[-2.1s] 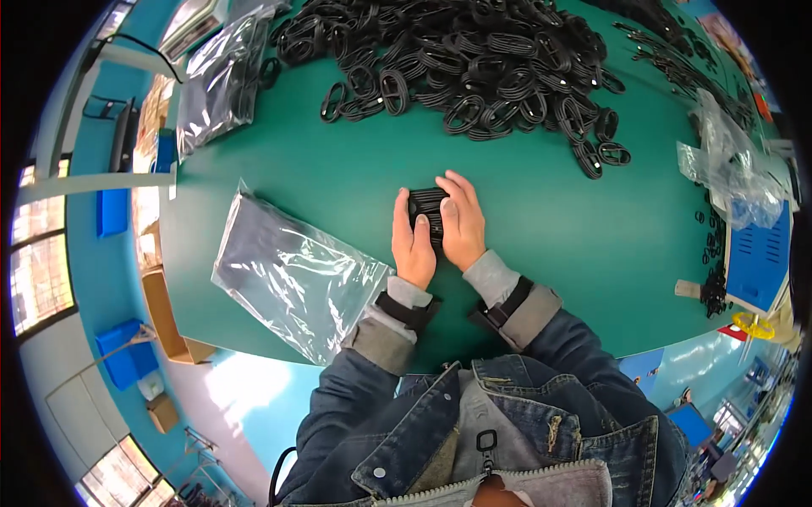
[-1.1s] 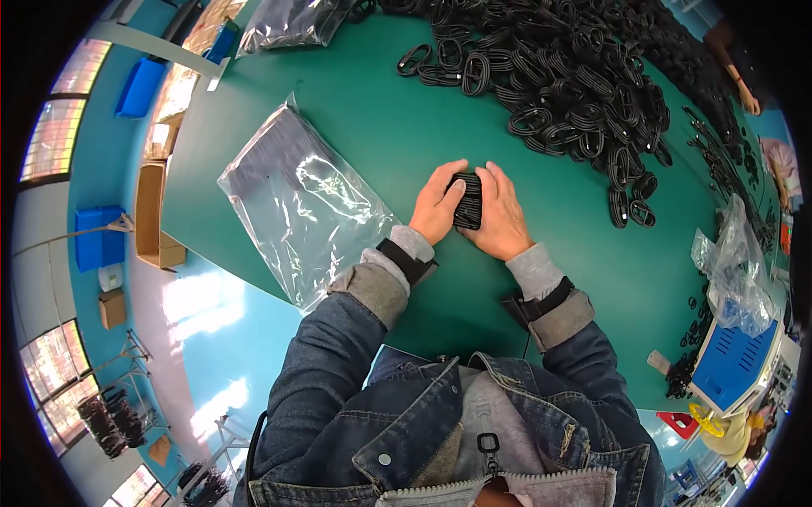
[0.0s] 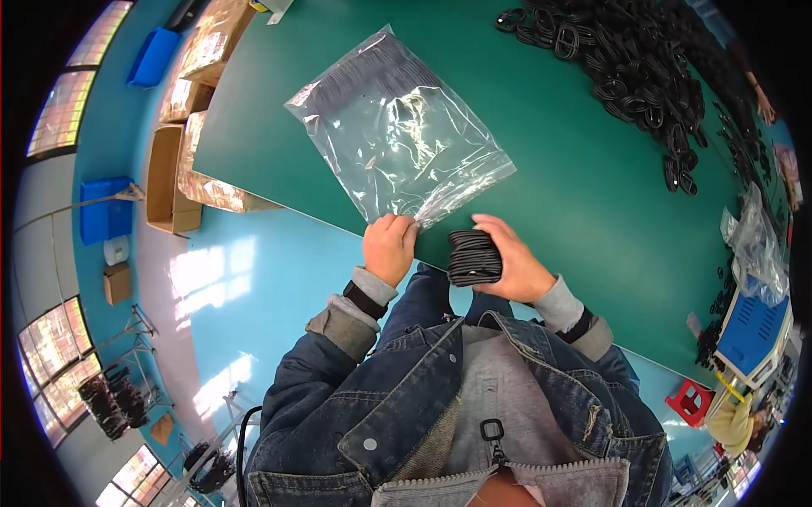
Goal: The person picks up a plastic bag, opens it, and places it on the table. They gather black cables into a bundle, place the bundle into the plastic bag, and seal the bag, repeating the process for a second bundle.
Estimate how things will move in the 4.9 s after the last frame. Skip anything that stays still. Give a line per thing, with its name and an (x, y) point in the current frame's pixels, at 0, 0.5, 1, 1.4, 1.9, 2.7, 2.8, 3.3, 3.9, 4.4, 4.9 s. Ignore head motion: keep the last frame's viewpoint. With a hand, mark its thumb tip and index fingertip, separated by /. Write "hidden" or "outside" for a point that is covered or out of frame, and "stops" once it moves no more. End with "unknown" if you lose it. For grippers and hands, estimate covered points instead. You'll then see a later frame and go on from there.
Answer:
clear plastic zip bag: (397, 131) (386, 123) (387, 127) (386, 121) (389, 121) (387, 115) (387, 117) (395, 113) (394, 133) (424, 117) (424, 117)
bundle of coiled black cables: (475, 257) (418, 183) (364, 122) (362, 136) (364, 128) (358, 125) (358, 127) (356, 123) hidden hidden hidden
coiled black cable: (690, 183) (690, 183) (690, 183) (690, 183) (690, 183) (690, 183) (690, 183) (690, 183) (690, 183) (672, 183) (687, 193)
left hand: (416, 230)/(412, 225) (412, 226)/(410, 221) (427, 231)/(425, 226) (427, 230)/(425, 225) (432, 231)/(430, 227) (438, 230)/(434, 223) (438, 230)/(434, 223) (429, 229)/(428, 223) (406, 231)/(402, 231) (648, 181)/(636, 169) (658, 184)/(660, 165)
right hand: (476, 283)/(477, 226) (422, 203)/(435, 156) (353, 149)/(386, 104) (372, 160)/(393, 111) (397, 121)/(408, 113) (350, 155)/(373, 131) (350, 159)/(370, 138) (349, 154)/(368, 153) (565, 202)/(563, 194) (677, 193)/(682, 192) (689, 202)/(693, 196)

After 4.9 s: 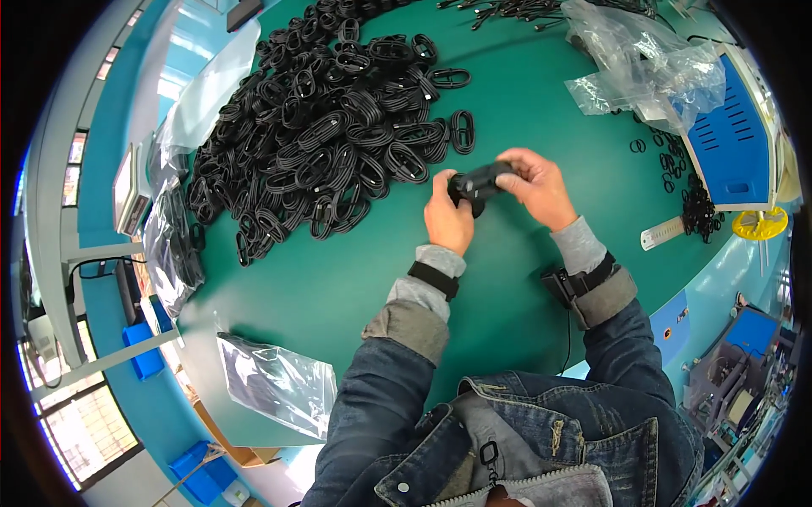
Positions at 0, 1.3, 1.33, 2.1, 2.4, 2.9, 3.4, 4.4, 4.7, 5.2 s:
bundle of coiled black cables: (467, 193) (355, 288) (356, 288) (352, 283) (364, 284) (365, 286) (365, 277) (365, 280) (362, 276) (353, 284)
coiled black cable: hidden hidden hidden (453, 206) (453, 206) (362, 249) (367, 252) hidden hidden hidden
left hand: (464, 196)/(445, 175) (340, 275)/(342, 272) (341, 274)/(345, 272) (335, 269)/(332, 257) (343, 269)/(346, 258) (348, 263)/(343, 250) (349, 261)/(345, 247) (346, 267)/(342, 250) (348, 265)/(338, 246) (349, 271)/(338, 249)
right hand: (498, 180)/(498, 163) (398, 177)/(387, 153) (403, 172)/(392, 148) (365, 279)/(354, 264) (453, 206)/(455, 180) (373, 249)/(378, 231) (380, 260)/(376, 243) (411, 199)/(409, 185) (376, 249)/(365, 241) (366, 302)/(352, 243)

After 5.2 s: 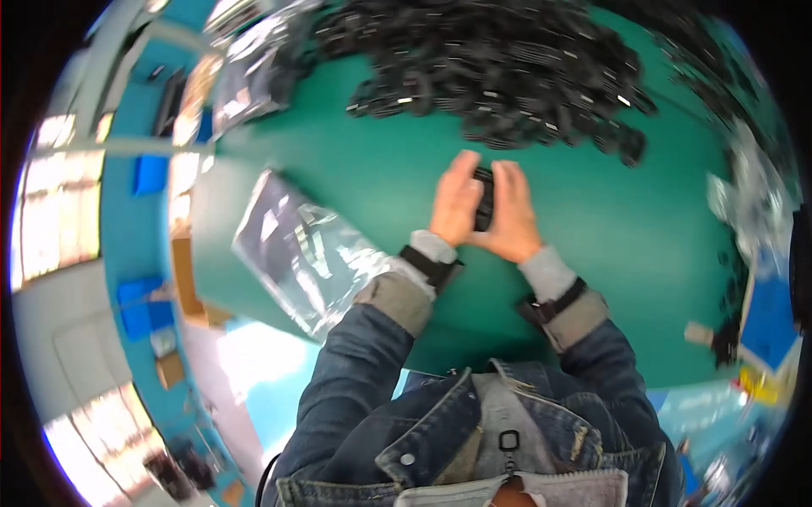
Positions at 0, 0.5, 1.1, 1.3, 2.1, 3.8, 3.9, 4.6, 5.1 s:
clear plastic zip bag: (308, 253) (308, 253) (313, 244) (319, 233) (307, 244) (285, 240) stops
bundle of coiled black cables: (482, 199) (481, 198) (470, 214) (455, 261) (330, 237) (297, 219) (297, 219) hidden hidden
bundle of coiled black cables: hidden hidden hidden hidden hidden hidden hidden (456, 183) (440, 195)
left hand: (476, 185)/(476, 158) (481, 178)/(472, 150) (363, 317)/(339, 298) (352, 318)/(339, 309) (349, 327)/(344, 328) (327, 317)/(324, 334) (328, 319)/(323, 337) (457, 157)/(461, 156) (425, 154)/(434, 162)
right hand: (469, 223)/(502, 163) (478, 219)/(496, 159) (475, 233)/(496, 190) (462, 274)/(482, 236) (334, 250)/(344, 216) (325, 261)/(319, 241) (326, 266)/(320, 244) (460, 202)/(468, 183) (467, 178)/(467, 170)

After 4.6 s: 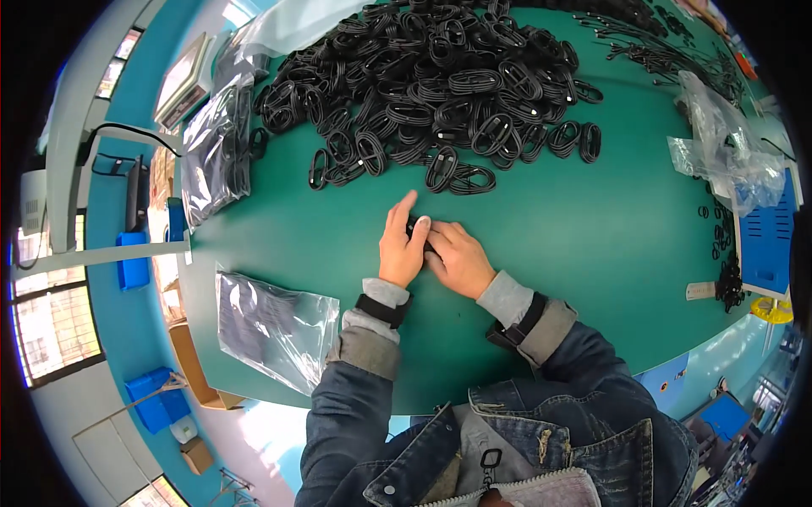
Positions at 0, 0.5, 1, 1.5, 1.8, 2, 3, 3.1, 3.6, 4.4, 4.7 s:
bundle of coiled black cables: (422, 236) (411, 250) (422, 242) (423, 230) (421, 231) (412, 250) (418, 243) (420, 240) stops
coiled black cable: (472, 180) (472, 180) (472, 180) (472, 180) (472, 180) (472, 180) (416, 216) (419, 217) (426, 222) hidden hidden
left hand: (416, 211)/(419, 208) (386, 214)/(396, 219) (400, 221)/(405, 220) (400, 215)/(406, 221) (387, 212)/(396, 214) (389, 224)/(398, 209) (400, 225)/(403, 206) (398, 226)/(399, 206) (402, 223)/(406, 206) (405, 226)/(407, 213) (408, 224)/(412, 213)
right hand: (431, 252)/(433, 232) (431, 228)/(429, 220) (481, 158)/(497, 137) (436, 245)/(432, 217) (424, 255)/(427, 223) (417, 262)/(419, 230) (440, 228)/(437, 216) (442, 234)/(436, 225) (446, 224)/(446, 222) (422, 249)/(440, 209) (501, 145)/(532, 117)

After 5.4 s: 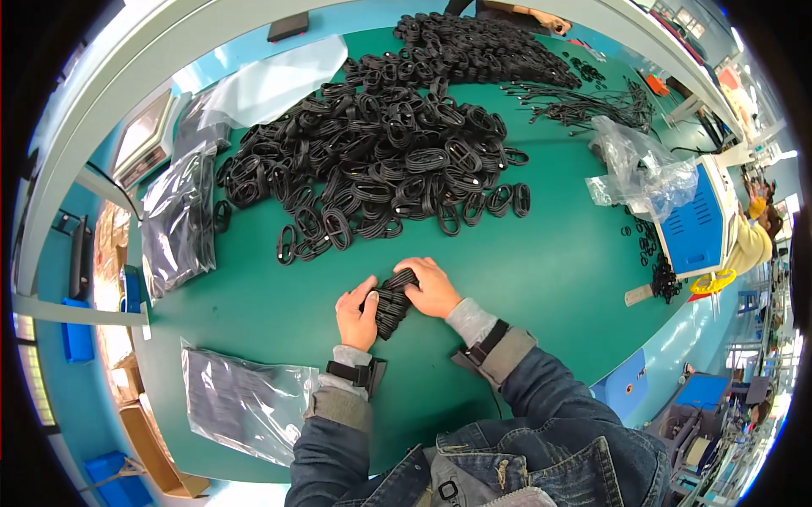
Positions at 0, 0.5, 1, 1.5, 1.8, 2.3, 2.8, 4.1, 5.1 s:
bundle of coiled black cables: (393, 302) (390, 307) (382, 313) (376, 322) (394, 378) (302, 463) (230, 445) (248, 442) (242, 446)
left hand: (372, 295)/(372, 282) (378, 294)/(378, 280) (373, 295)/(370, 276) (371, 315)/(350, 297) (332, 441)/(301, 436) (310, 453)/(306, 453) (321, 458)/(316, 458) (317, 458)/(313, 459) (315, 458)/(309, 458)
right hand: (403, 282)/(402, 270) (415, 284)/(406, 278) (383, 329)/(395, 280) (384, 331)/(382, 287) (403, 378)/(399, 337) (331, 452)/(300, 422) (264, 442)/(251, 405) (270, 412)/(277, 395) (268, 414)/(266, 403)

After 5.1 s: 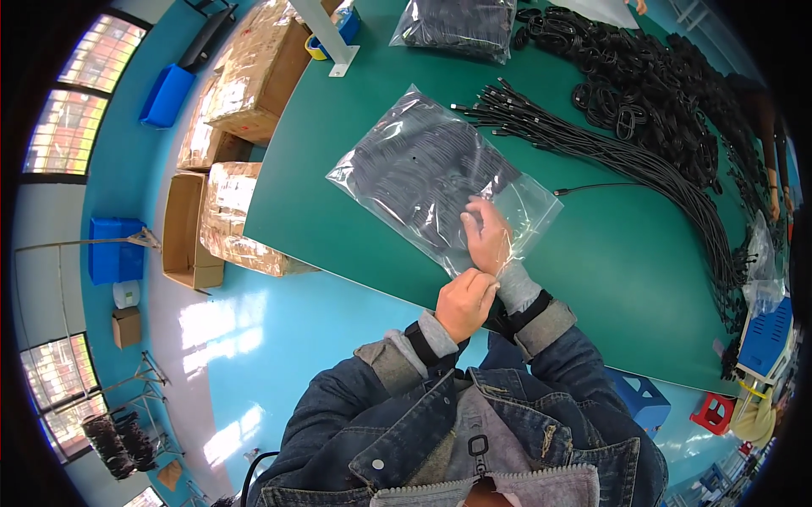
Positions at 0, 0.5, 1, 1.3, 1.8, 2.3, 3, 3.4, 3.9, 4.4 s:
bundle of coiled black cables: (447, 222) (448, 216) (432, 214) (432, 214) hidden hidden hidden hidden hidden hidden
bundle of coiled black cables: hidden hidden hidden hidden hidden hidden (646, 170) (658, 169) (659, 179) (673, 181)
left hand: (493, 288)/(493, 283) (490, 286)/(490, 281) (493, 285)/(489, 282) (490, 286)/(486, 284) (449, 275)/(442, 276) (612, 211)/(602, 220) (640, 132)/(651, 152) (657, 134)/(666, 154) (659, 149)/(661, 156) (665, 152)/(663, 153)
right hand: (463, 216)/(470, 204) (470, 209)/(470, 199) (451, 248)/(464, 224) (433, 246)/(448, 206) (422, 238)/(421, 201) (664, 145)/(671, 148) (666, 144)/(672, 133) (677, 162)/(684, 154) (697, 167)/(707, 162) (680, 202)/(693, 191)

